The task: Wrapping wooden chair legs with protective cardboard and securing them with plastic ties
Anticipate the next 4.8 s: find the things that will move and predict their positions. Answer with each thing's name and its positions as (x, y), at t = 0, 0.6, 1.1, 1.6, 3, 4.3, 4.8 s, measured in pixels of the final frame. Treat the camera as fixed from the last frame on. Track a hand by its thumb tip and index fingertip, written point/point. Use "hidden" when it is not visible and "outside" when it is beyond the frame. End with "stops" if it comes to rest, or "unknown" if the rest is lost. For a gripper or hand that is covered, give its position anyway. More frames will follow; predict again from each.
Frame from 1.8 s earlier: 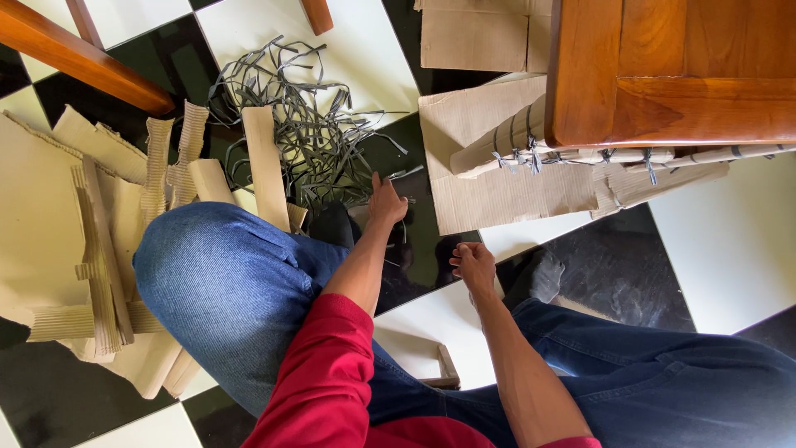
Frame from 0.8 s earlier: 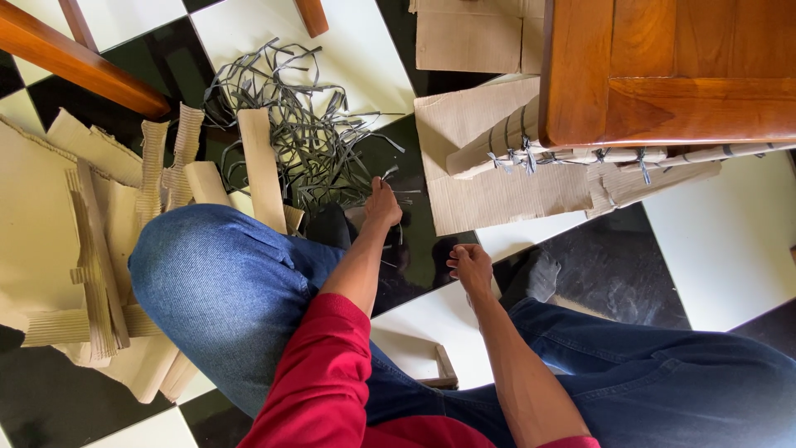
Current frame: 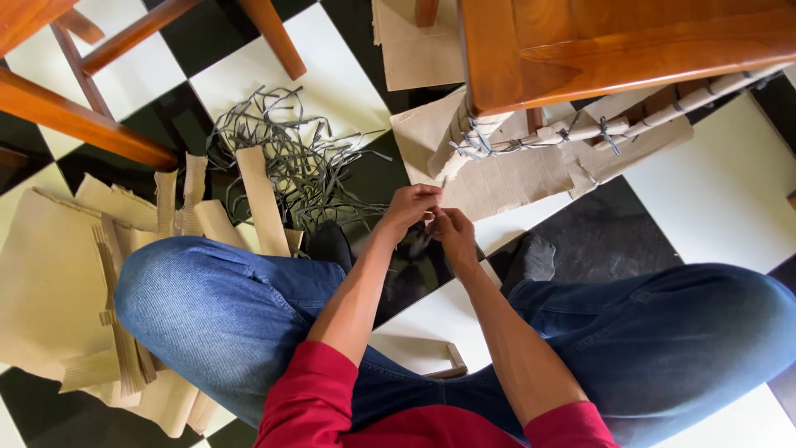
dark gray plastic tie: (435, 203) (484, 202) (506, 147) hidden (441, 145) (439, 134) (441, 163)
left hand: (437, 199)/(439, 191) (437, 190)/(419, 164) (473, 169)/(450, 130) (446, 134)/(453, 125) (423, 159)/(419, 160) (405, 135)/(417, 133) (425, 150)/(429, 154)
right hand: (439, 210)/(433, 213) (483, 215)/(474, 213) (504, 155)/(499, 149) (479, 139)/(477, 140) (466, 182)/(461, 175) stops

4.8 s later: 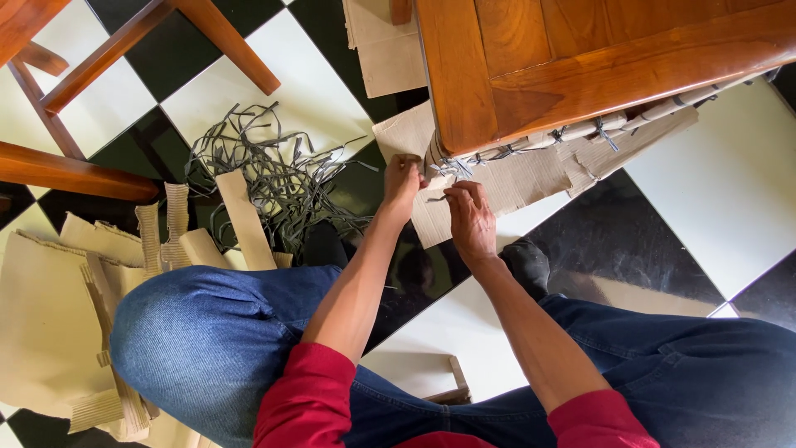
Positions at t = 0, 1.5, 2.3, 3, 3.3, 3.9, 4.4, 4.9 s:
dark gray plastic tie: (427, 178) (427, 192) (427, 192) (432, 193) (427, 191) (436, 188) stops
left hand: (411, 158)/(417, 160) (432, 205)/(434, 206) (432, 203)/(431, 208) (427, 201)/(429, 199) (415, 188)/(405, 189) (432, 184)/(424, 176) (431, 186)/(434, 183) (441, 185)/(437, 188)
right hand: (450, 194)/(446, 193) (438, 200)/(430, 191) (437, 199)/(430, 194) (439, 192)/(444, 192) (437, 197)/(442, 196) stops

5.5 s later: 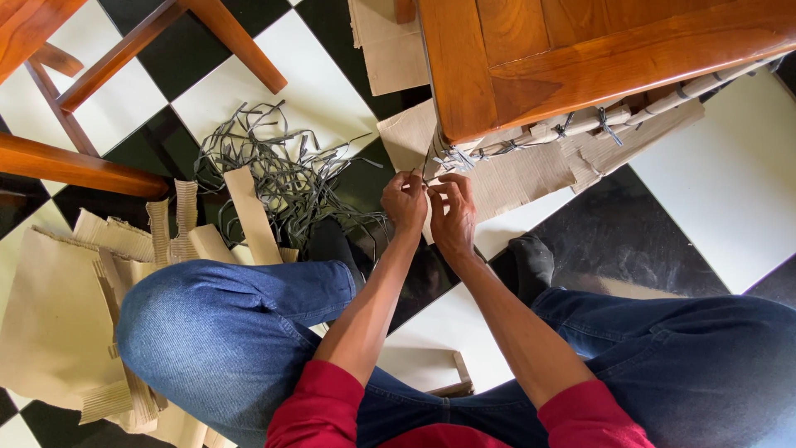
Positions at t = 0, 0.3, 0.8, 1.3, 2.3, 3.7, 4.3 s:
dark gray plastic tie: (425, 182) (428, 179) (439, 170) (441, 170) (445, 174) stops
left hand: (418, 174)/(420, 179) (413, 168)/(418, 176) (408, 159)/(413, 163) (406, 161)/(409, 163) (412, 164)/(416, 168) (439, 170)/(434, 173) (439, 178)/(437, 178)
right hand: (430, 187)/(431, 190) (437, 181)/(438, 186) (458, 176)/(456, 182) (466, 177)/(465, 180) (468, 180)/(457, 187) (437, 183)/(428, 191) (448, 182)/(446, 180)

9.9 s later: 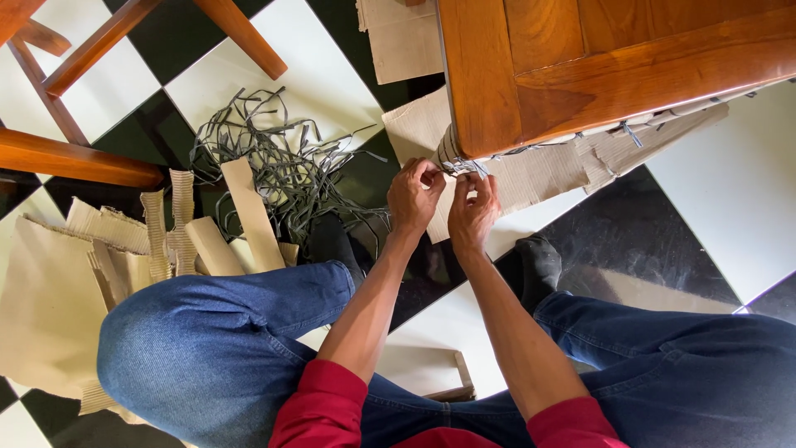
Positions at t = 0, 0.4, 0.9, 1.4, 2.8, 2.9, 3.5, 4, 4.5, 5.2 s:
dark gray plastic tie: hidden hidden (392, 202) (392, 202) (488, 214) (497, 212) (480, 180) hidden hidden (427, 171)
left hand: (440, 175)/(437, 177) (427, 184)/(419, 173) (386, 213)/(367, 204) (365, 197)/(346, 195) (466, 241)/(466, 243) (459, 240)/(457, 241) (435, 187)/(441, 181) (449, 152)/(445, 149) (423, 151)/(421, 153) (417, 185)/(415, 183)
right hand: (464, 176)/(461, 181) (460, 202)/(462, 206) (447, 242)/(454, 234) (447, 249)/(451, 243) (484, 228)/(472, 224) (493, 229)/(481, 223) (490, 186)/(485, 186) (484, 180)/(476, 181) (488, 182)/(477, 184) (467, 192)/(460, 184)

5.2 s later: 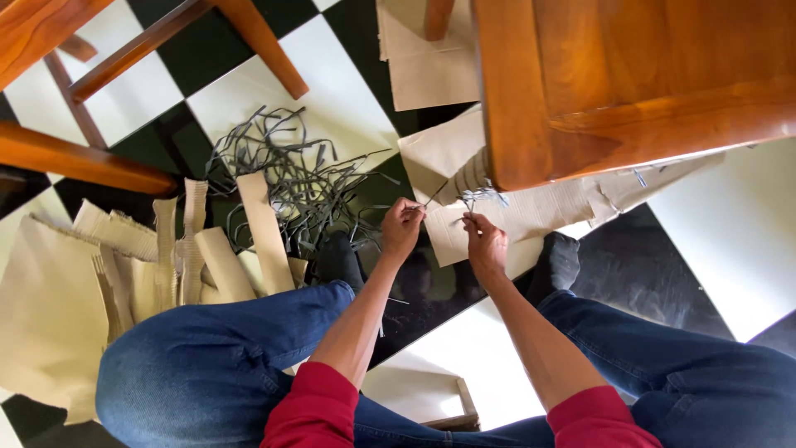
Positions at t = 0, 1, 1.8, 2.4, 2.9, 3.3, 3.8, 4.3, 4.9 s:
dark gray plastic tie: (433, 198) (447, 222) (445, 230) (444, 222) (445, 224) (446, 226) (446, 224) (446, 224) (441, 219)
left hand: (422, 211)/(420, 209) (447, 238)/(448, 241) (437, 236)/(438, 236) (443, 224)/(442, 217) (440, 227)/(439, 227) (442, 228)/(441, 226) (444, 226)/(446, 221) (451, 224)/(447, 223) (424, 207)/(428, 218)
right hand: (471, 224)/(465, 215) (448, 231)/(442, 223) (451, 226)/(450, 226) (450, 230)/(452, 232) (452, 227)/(454, 229) (449, 230)/(449, 233) stops

